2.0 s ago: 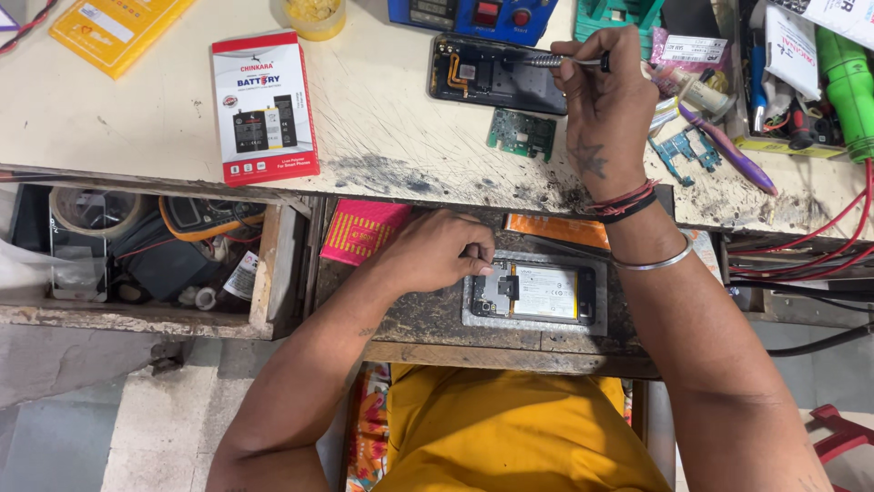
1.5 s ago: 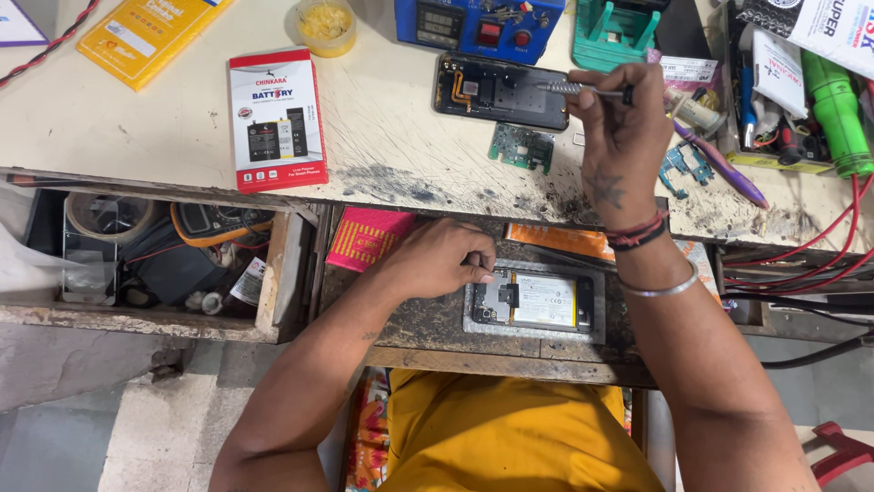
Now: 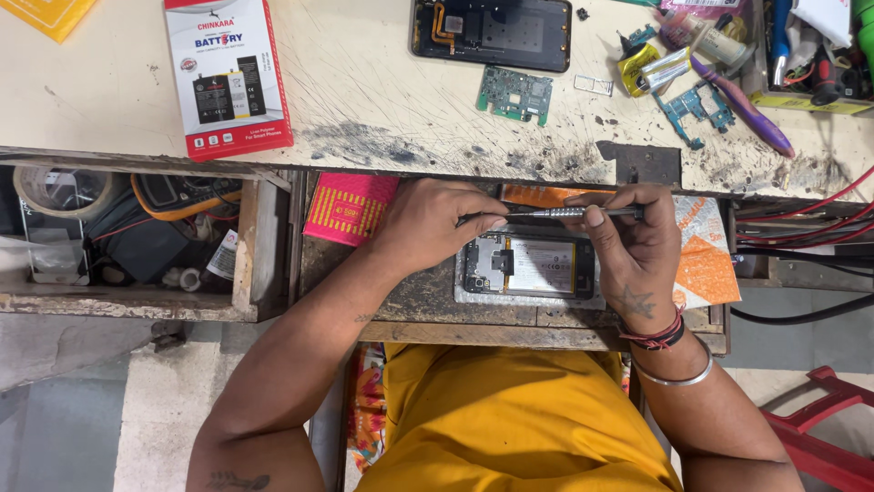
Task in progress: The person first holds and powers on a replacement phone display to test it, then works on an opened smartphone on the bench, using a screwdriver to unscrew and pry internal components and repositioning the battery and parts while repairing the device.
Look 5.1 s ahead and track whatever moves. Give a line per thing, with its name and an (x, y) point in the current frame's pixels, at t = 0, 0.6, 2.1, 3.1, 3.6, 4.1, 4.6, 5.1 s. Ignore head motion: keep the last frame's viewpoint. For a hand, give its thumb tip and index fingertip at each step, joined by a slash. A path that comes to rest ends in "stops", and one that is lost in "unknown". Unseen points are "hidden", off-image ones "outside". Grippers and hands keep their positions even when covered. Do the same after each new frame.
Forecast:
silver precision screwdriver: (568, 212) (571, 215) (564, 210) (560, 208) (556, 214) (557, 216) (554, 220) (585, 222)
left hand: (501, 222)/(502, 210) (491, 222)/(501, 207) (497, 224)/(504, 189) (496, 221)/(503, 188) (503, 219)/(505, 194) (499, 216)/(499, 206) (501, 222)/(499, 208) (503, 235)/(513, 194)
right hand: (591, 211)/(612, 204) (587, 212)/(605, 207) (573, 212)/(594, 209) (567, 213)/(581, 209) (572, 216)/(589, 216) (567, 218)/(585, 217) (563, 222)/(582, 216) (604, 222)/(644, 206)

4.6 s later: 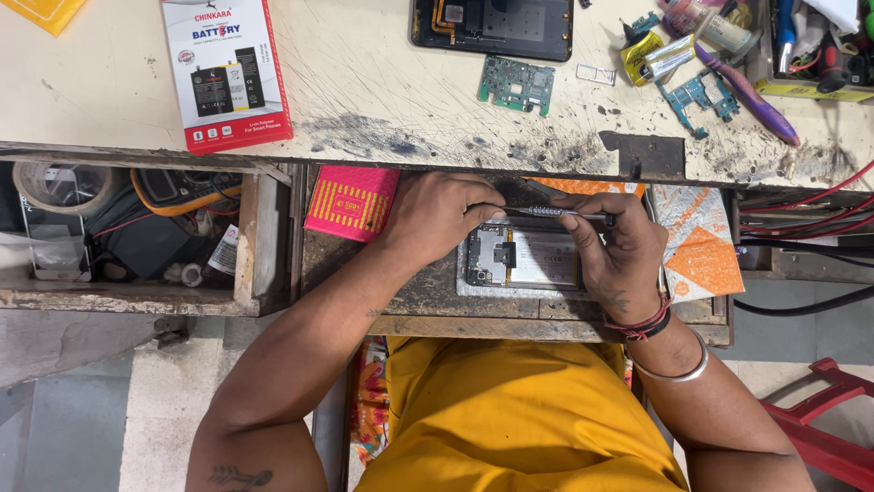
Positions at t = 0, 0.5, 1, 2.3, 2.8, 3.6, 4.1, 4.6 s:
silver precision screwdriver: (556, 212) (586, 213) (546, 269) (543, 274) (544, 266) (545, 264) (545, 267) (525, 286)
left hand: (502, 215)/(500, 201) (504, 228)/(514, 187) (504, 258)/(520, 208) stops
right hand: (564, 213)/(584, 207) (605, 213)/(646, 197) (548, 272)/(568, 236) (550, 276)/(567, 243) (558, 263)/(569, 225) (558, 258)/(569, 226) (557, 264)/(563, 239) (541, 300)/(537, 295)

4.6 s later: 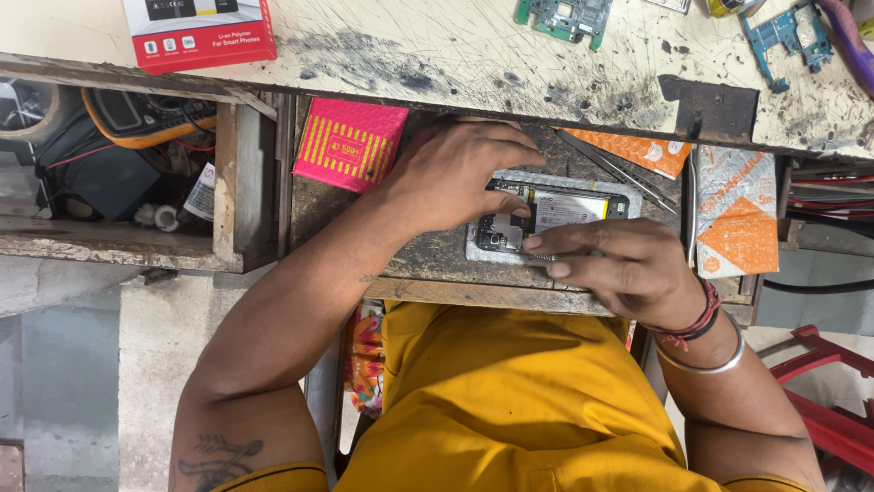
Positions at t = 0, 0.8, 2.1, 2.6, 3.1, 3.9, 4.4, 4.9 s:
silver precision screwdriver: (544, 251) (543, 254) (533, 251) (532, 250) (539, 242) outside outside (648, 65)
left hand: (522, 216)/(542, 159) (521, 217)/(541, 161) (518, 215)/(542, 161) (519, 218)/(540, 160) (517, 211)/(537, 158) (523, 211)/(540, 156) (523, 209)/(539, 155) (533, 175)/(536, 128)
right hand: (558, 267)/(557, 264) (545, 274)/(546, 244) (555, 279)/(555, 262) (551, 277)/(554, 263) (544, 260)/(546, 234) outside outside (662, 79)/(664, 63)

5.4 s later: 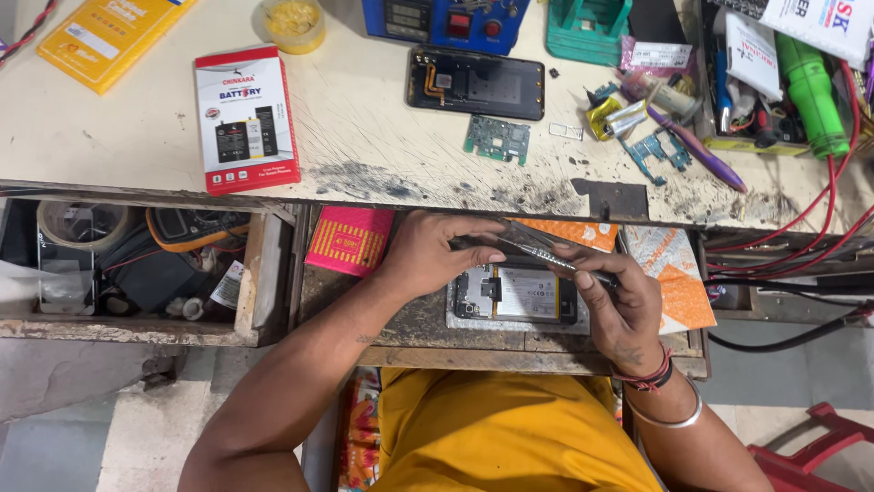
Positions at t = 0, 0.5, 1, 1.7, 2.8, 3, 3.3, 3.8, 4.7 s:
silver precision screwdriver: (553, 261) (552, 259) (553, 260) (545, 264) (560, 257) (546, 259) (509, 258) (497, 265) (477, 272)
left hand: (502, 258)/(502, 227) (495, 247)/(498, 233) (496, 249)/(497, 239) (496, 254)/(494, 246) (493, 261)/(502, 231) (488, 259)/(501, 232) (483, 258)/(503, 228) (488, 262)/(499, 231) (473, 261)/(500, 235)
right hand: (581, 274)/(578, 267) (575, 273)/(573, 264) (574, 271)/(572, 260) (554, 269)/(574, 252) (575, 261)/(609, 235) (549, 258)/(581, 225) (508, 260)/(530, 226) (498, 267)/(516, 235) (478, 286)/(474, 250)

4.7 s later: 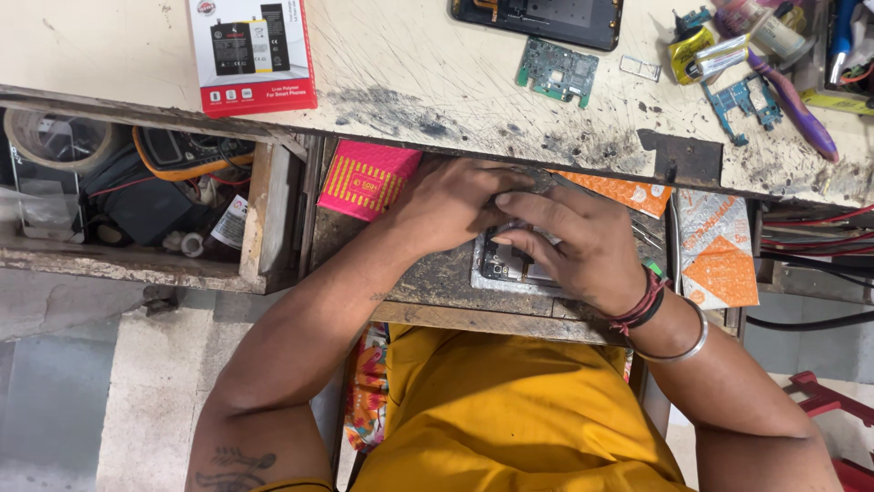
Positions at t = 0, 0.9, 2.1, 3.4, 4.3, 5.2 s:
silver precision screwdriver: (508, 225) (504, 226) (505, 225) outside (639, 185) (593, 212)
left hand: (497, 211)/(530, 184) (508, 214)/(530, 180) (502, 220)/(532, 178) (518, 230)/(535, 177) (537, 206)/(533, 173) (533, 201)/(534, 189)
right hand: (507, 241)/(508, 201) (504, 243)/(497, 214) (501, 245)/(502, 208) (594, 3)/outside (672, 200)/(676, 194) (625, 229)/(631, 215)

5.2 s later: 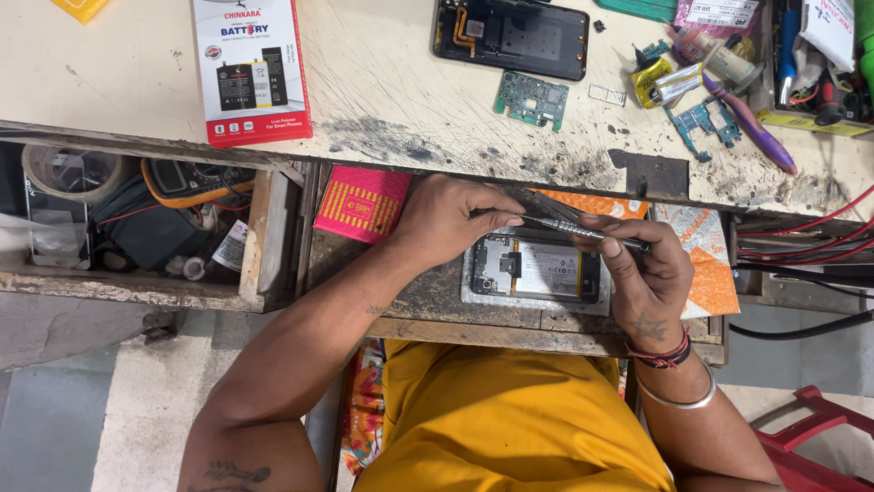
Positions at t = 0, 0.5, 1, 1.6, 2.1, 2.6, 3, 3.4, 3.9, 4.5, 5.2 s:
silver precision screwdriver: (576, 230) (574, 232) (572, 233) (589, 233) (551, 269) (515, 281) (496, 287) hidden hidden hidden hidden
left hand: (519, 221)/(519, 210) (515, 225)/(516, 214) (514, 227)/(514, 216) (519, 248)/(530, 203) (518, 246)/(530, 205) (520, 254)/(531, 204) (518, 252)/(530, 206) (512, 248)/(530, 205) (505, 250)/(526, 207) (494, 247)/(513, 209) (490, 239)/(504, 201)
right hand: (606, 244)/(612, 231) (603, 245)/(610, 233) (599, 245)/(604, 234) (617, 242)/(627, 235) (566, 269)/(583, 243) (520, 281)/(530, 263) (509, 301)/(505, 287) (519, 310)/(483, 310) (514, 309)/(486, 302) (478, 301)/(476, 273) (475, 307)/(453, 288)

